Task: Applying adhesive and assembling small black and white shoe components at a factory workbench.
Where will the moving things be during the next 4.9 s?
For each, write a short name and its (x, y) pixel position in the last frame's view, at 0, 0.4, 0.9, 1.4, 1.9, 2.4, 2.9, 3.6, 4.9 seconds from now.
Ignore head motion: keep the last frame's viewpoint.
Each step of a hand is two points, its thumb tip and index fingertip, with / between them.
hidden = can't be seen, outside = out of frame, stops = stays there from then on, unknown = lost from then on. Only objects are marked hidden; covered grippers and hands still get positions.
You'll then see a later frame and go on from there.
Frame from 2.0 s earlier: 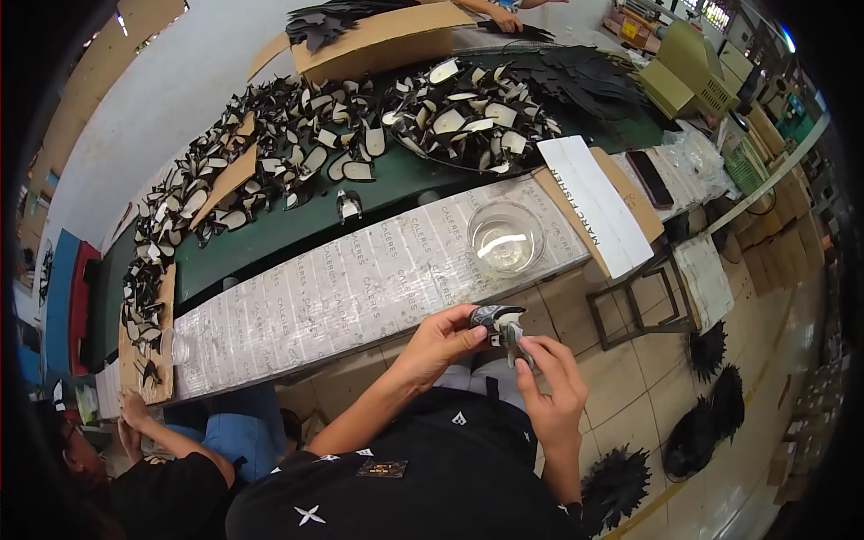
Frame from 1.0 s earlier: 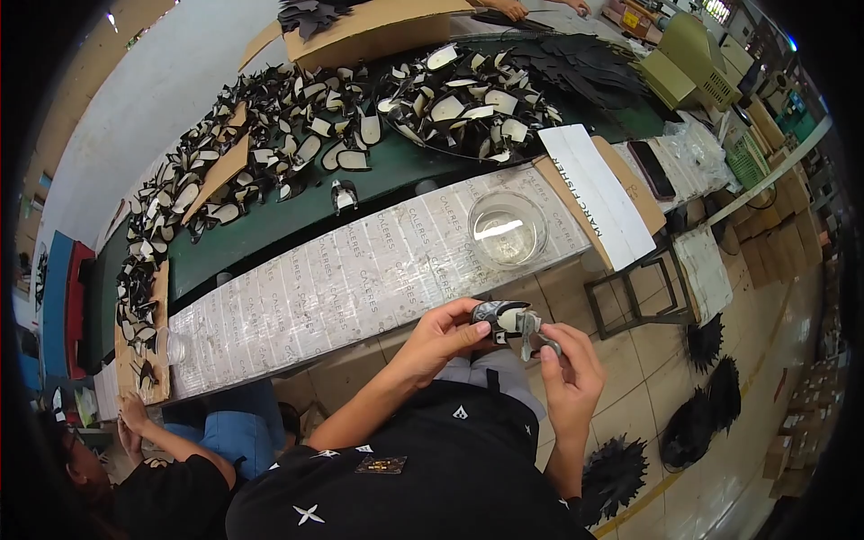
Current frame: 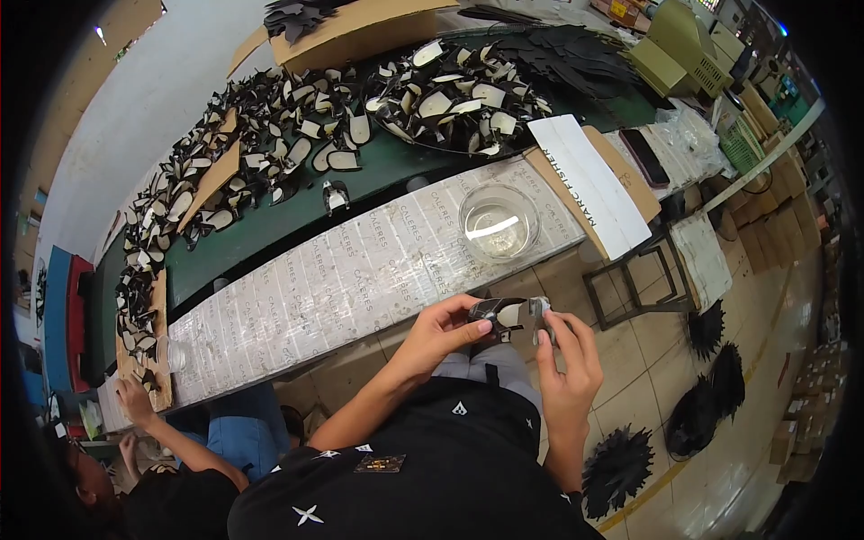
small grey adhesive applicator: (541, 317) (541, 327) (517, 320) (549, 323) (528, 334) (545, 325) (543, 325) hidden (508, 345)
black and white shoe heel: (497, 317) (500, 316) (495, 319) (498, 319) (500, 315) (499, 313) (499, 312) (477, 336) hidden
left hand: (486, 326)/(492, 312) (478, 316)/(489, 305) (488, 325)/(494, 315) (480, 320)/(489, 314) (485, 313)/(491, 312) (480, 309)/(487, 307) (481, 305)/(489, 307) (483, 339)/(496, 331) (478, 26)/(465, 29)
right hand: (543, 336)/(551, 314) (550, 336)/(559, 314) (528, 335)/(533, 313) (558, 333)/(565, 313) (538, 342)/(546, 320) (548, 336)/(555, 318) (550, 337)/(557, 318) (519, 336)/(512, 331) (517, 343)/(512, 340)

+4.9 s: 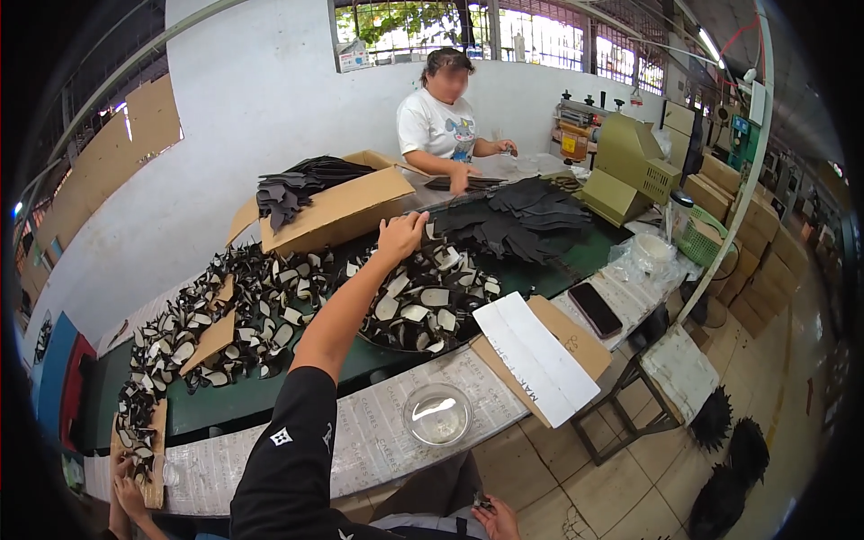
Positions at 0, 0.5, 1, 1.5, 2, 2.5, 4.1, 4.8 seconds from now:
small grey adhesive applicator: (482, 502) (483, 503) (489, 500) (491, 496) (490, 499) (441, 495) (442, 490) (474, 488)
black and white shoe heel: (310, 385) (310, 385) (310, 385) (300, 390) (335, 472) (405, 478) (417, 490) (422, 490)
left hand: (427, 217)/(420, 218) (447, 221)/(433, 230) (327, 333)/(308, 317) (323, 371)/(315, 368) (367, 462)/(362, 446) (408, 480)/(415, 457) (423, 490)/(430, 473) (419, 486)/(431, 473)
right hand: (490, 501)/(486, 497) (491, 501)/(486, 498) (498, 496)/(492, 494) (498, 494)/(493, 489) (490, 493)/(486, 482) (451, 508)/(453, 492) (454, 502)/(451, 488) (486, 497)/(487, 482)

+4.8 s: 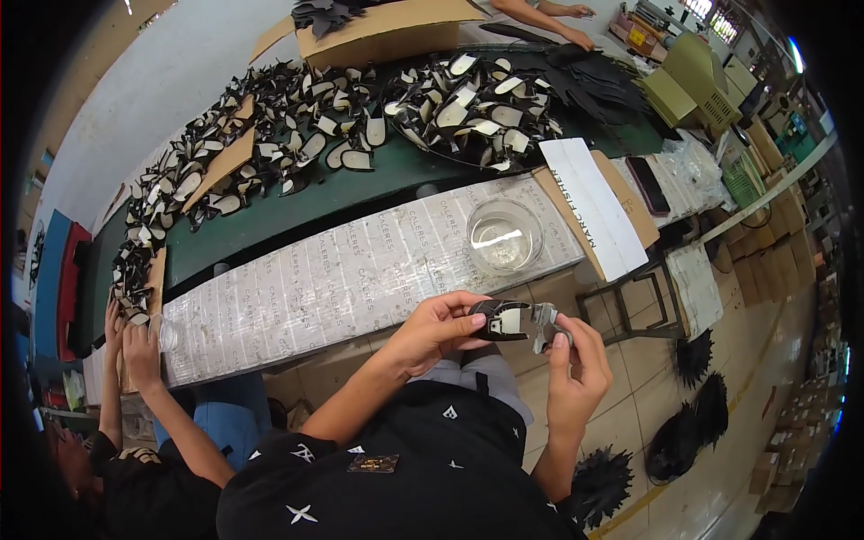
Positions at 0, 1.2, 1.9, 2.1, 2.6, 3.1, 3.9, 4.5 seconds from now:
small grey adhesive applicator: (547, 325) (540, 330) (524, 340) (514, 345) (539, 341) (559, 340) (509, 359) (576, 340)
black and white shoe heel: (499, 320) (503, 326) (498, 319) (493, 321) (497, 323) (499, 322) (461, 303) (556, 318)
left hand: (481, 318)/(491, 305) (491, 328)/(498, 313) (483, 316)/(491, 306) (480, 318)/(488, 307) (477, 318)/(486, 308) (480, 315)/(489, 309) (467, 310)/(485, 267) (538, 319)/(548, 295)
right hand: (558, 338)/(562, 320) (546, 339)/(552, 320) (536, 347)/(539, 328) (525, 351)/(528, 332) (545, 352)/(552, 334) (567, 351)/(574, 334) (526, 357)/(517, 352) (568, 372)/(582, 355)

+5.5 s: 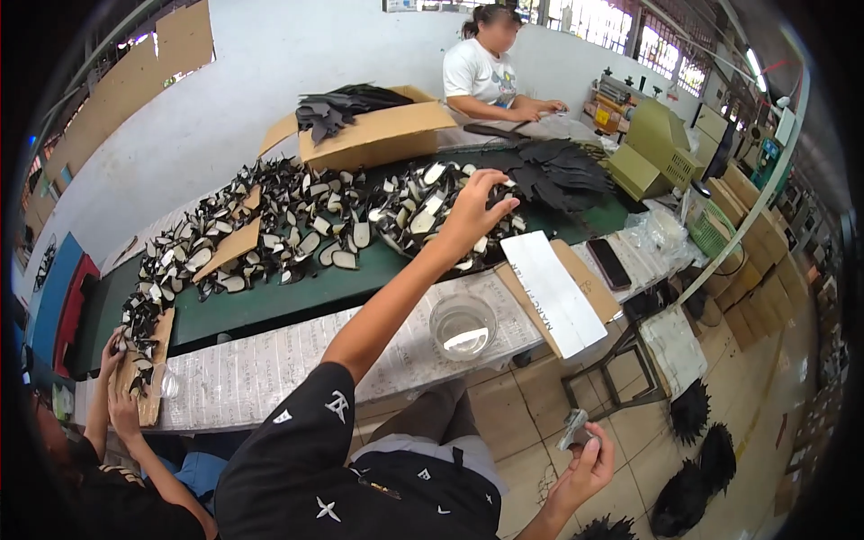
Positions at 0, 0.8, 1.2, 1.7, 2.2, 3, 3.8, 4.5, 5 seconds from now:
small grey adhesive applicator: (574, 431) (537, 420) (523, 402) (514, 401) (516, 403) (519, 407) (545, 414) (536, 407) (530, 410)
left hand: (516, 209)/(510, 188) (201, 374)/(209, 364) (309, 244)/(288, 229) (322, 244)/(322, 232) (201, 415)/(201, 401) (310, 207)/(309, 204) (320, 233)/(310, 234) (488, 441)/(494, 446) (479, 447)/(491, 448)
right hand: (595, 440)/(593, 426) (550, 419)/(544, 410) (543, 404)/(539, 394) (533, 403)/(532, 394) (523, 414)/(528, 403) (538, 409)/(539, 399) (562, 418)/(561, 408) (560, 418)/(555, 402) (555, 412)/(541, 399)

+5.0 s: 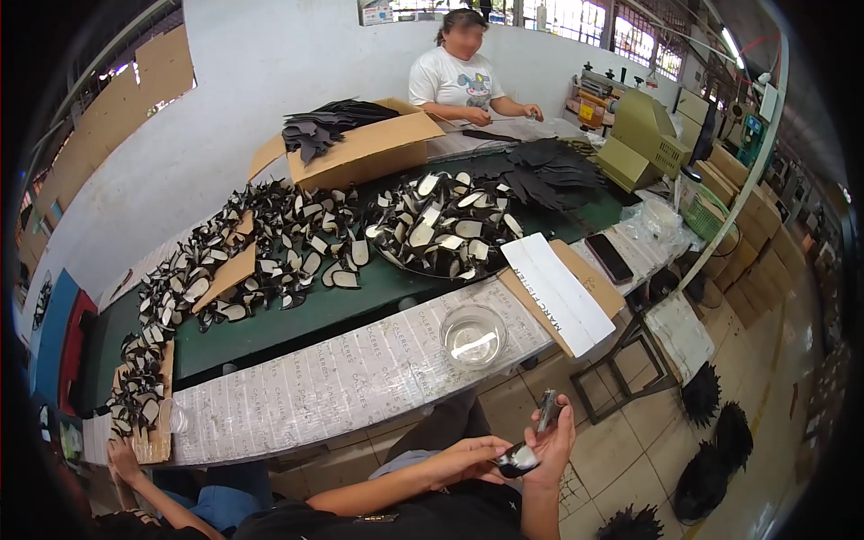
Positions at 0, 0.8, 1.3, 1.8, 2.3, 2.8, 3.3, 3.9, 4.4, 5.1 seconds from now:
small grey adhesive applicator: (548, 410) (542, 427) (551, 422) (556, 422) (550, 414) (563, 410) (513, 426) (503, 425) (517, 422) (520, 410)
black and white shoe heel: (517, 460) (511, 480) (520, 477) (523, 474) (517, 466) (496, 420) (491, 411) stops
left hand: (501, 453)/(513, 452) (498, 460)/(512, 462) (494, 454)/(494, 463) (497, 449)/(498, 464) (502, 458)/(524, 459) (479, 419)/(490, 421) (478, 416)/(488, 409) (476, 414)/(485, 410) (478, 417)/(484, 412) (481, 420)/(484, 415)
right hand: (573, 409)/(559, 398) (565, 422)/(550, 412) (577, 419)/(560, 408) (581, 417)/(564, 406) (576, 409)/(560, 400) (587, 411)/(581, 399) (524, 435)/(528, 420) (518, 431)/(518, 418) (532, 427)/(532, 414) (527, 423)/(530, 408)

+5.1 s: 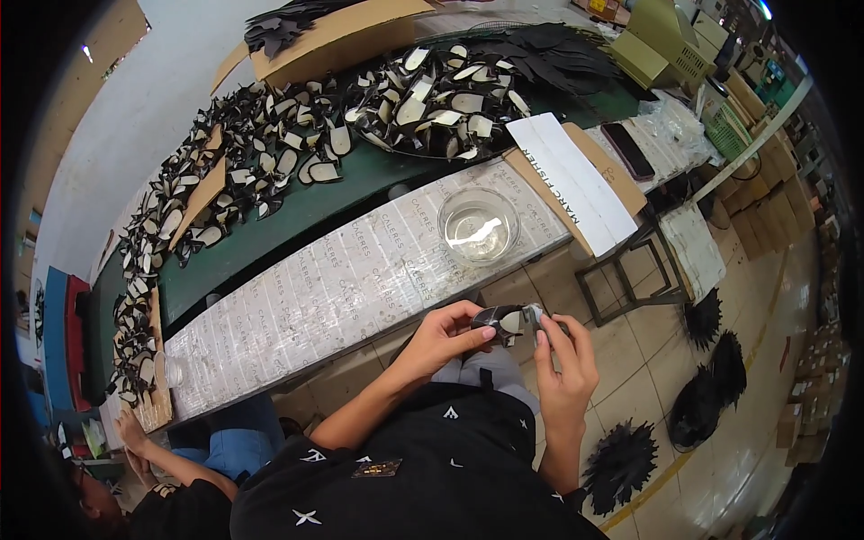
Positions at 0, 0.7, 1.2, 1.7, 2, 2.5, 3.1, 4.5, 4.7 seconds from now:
small grey adhesive applicator: (536, 321) (525, 344) (540, 336) (547, 333) (547, 334) (522, 336) (539, 333) hidden (507, 346)
black and white shoe heel: (501, 324) (497, 325) (500, 323) (501, 323) (504, 324) (502, 334) (505, 336) (461, 346) (452, 315)
left hand: (490, 331)/(492, 325) (484, 324)/(491, 326) (483, 319)/(490, 323) (483, 315)/(492, 320) (489, 327)/(495, 323) (498, 347)/(498, 336) (497, 344)/(497, 337) (461, 354)/(476, 342) (444, 328)/(477, 313)
right hand: (544, 337)/(548, 320) (538, 349)/(543, 329) (546, 347)/(555, 330) (554, 344)/(561, 328) (563, 342)/(568, 325) (537, 347)/(542, 331) (547, 343)/(553, 326) (518, 345)/(510, 340) (521, 343)/(512, 339)

